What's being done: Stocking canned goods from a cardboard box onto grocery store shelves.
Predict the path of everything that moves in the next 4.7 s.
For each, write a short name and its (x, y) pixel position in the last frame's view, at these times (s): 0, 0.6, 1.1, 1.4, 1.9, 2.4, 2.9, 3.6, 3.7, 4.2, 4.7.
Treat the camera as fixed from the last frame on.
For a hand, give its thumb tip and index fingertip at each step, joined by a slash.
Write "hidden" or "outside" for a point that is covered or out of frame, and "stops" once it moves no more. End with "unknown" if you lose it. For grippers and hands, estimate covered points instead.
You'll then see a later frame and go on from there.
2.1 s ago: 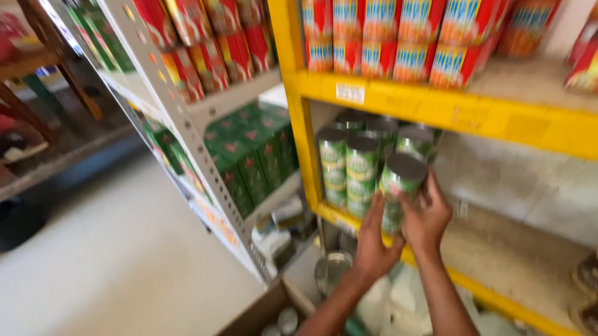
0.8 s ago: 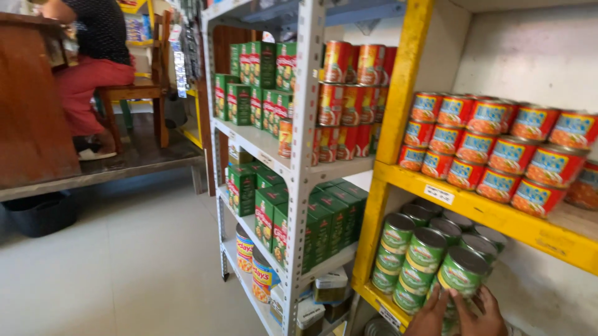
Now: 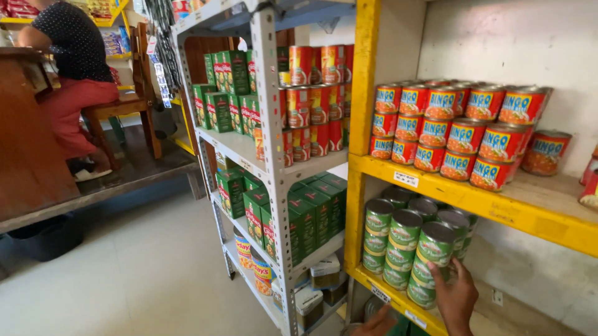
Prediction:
left hand: (387, 325)/(393, 316) outside outside outside outside outside outside outside outside outside outside
right hand: (430, 264)/(454, 257) (435, 275)/(456, 264) (329, 328)/(329, 323) outside outside outside outside outside outside outside outside

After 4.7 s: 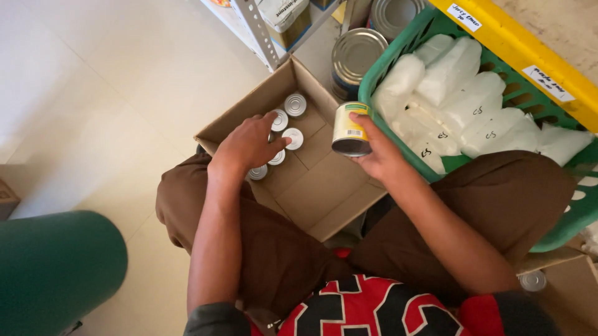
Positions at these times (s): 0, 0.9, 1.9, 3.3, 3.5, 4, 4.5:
green and yellow can: (352, 129) (351, 127) (364, 123) (348, 135) (350, 130) outside outside
left hand: (288, 141)/(274, 114) (288, 141)/(272, 119) (288, 143)/(274, 120) (276, 149)/(269, 123) (280, 145)/(273, 120) (456, 88)/(474, 24) (535, 39)/outside
right hand: (354, 118)/(351, 114) (351, 118)/(346, 115) (364, 113)/(356, 111) (349, 124)/(349, 116) (349, 126)/(351, 116) (499, 20)/outside (540, 13)/outside

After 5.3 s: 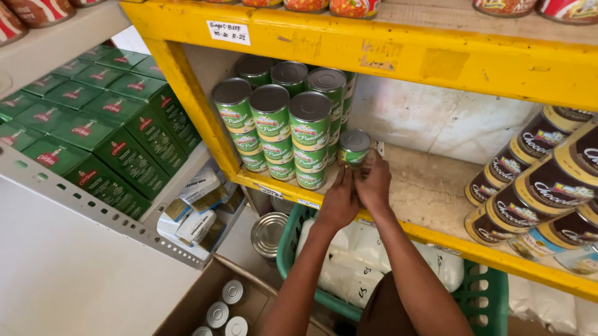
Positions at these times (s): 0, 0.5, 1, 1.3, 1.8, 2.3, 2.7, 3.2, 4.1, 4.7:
green and yellow can: outside outside outside outside outside outside outside outside outside (222, 316)
left hand: (356, 193)/(351, 165) (349, 223)/(348, 197) (187, 298)/(200, 274) (185, 332)/(185, 307) outside outside outside outside outside/(191, 331) outside/(212, 292)
right hand: (356, 169)/(371, 146) (356, 169)/(373, 143) (365, 174)/(379, 146) (368, 151)/(368, 155) (272, 231)/(262, 227) (216, 326)/(203, 313) outside outside outside (227, 311)/(227, 264)

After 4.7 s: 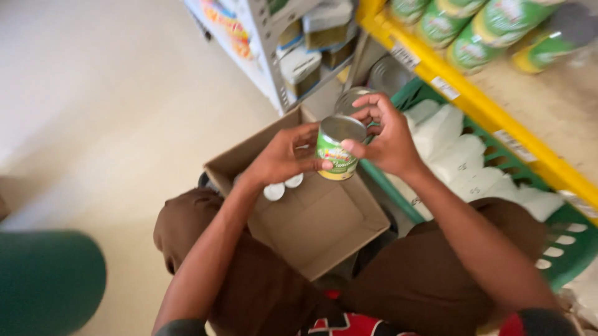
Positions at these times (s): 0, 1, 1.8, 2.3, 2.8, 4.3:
green and yellow can: (339, 147) (522, 59) (532, 49) (529, 49) (531, 50) (535, 52)
left hand: (327, 168)/(331, 126) (496, 105)/(501, 65) (500, 108)/(506, 55) (497, 108)/(504, 53) (492, 121)/(504, 67) (275, 201)/(267, 176)
right hand: (347, 144)/(356, 105) (520, 73)/(550, 65) (521, 62)/(554, 30) (514, 65)/(556, 36) (508, 69)/(539, 38) (537, 67)/outside

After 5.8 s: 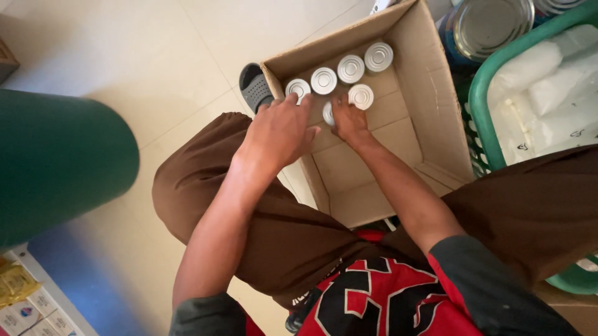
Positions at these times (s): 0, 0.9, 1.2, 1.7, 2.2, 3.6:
green and yellow can: (330, 113) (330, 139) (333, 142) (372, 141) (415, 92) outside
left hand: (317, 132)/(304, 104) (340, 136)/(328, 111) (332, 128)/(329, 111) (355, 172)/(390, 104) (395, 133)/(422, 57) outside
right hand: (335, 129)/(336, 95) (326, 154)/(329, 126) (335, 146)/(335, 130) (377, 134)/(361, 96) (444, 104)/(426, 53) outside

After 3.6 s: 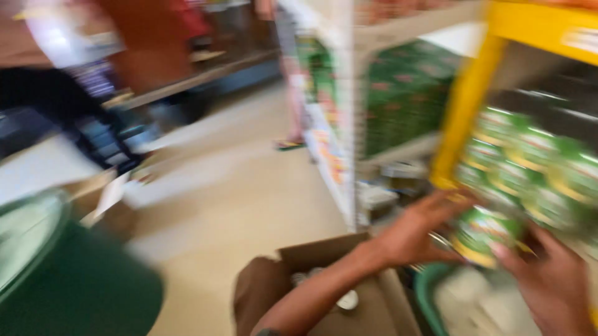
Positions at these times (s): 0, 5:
green and yellow can: (486, 233) (537, 244)
right hand: (496, 248)/(507, 219) outside/(345, 324)

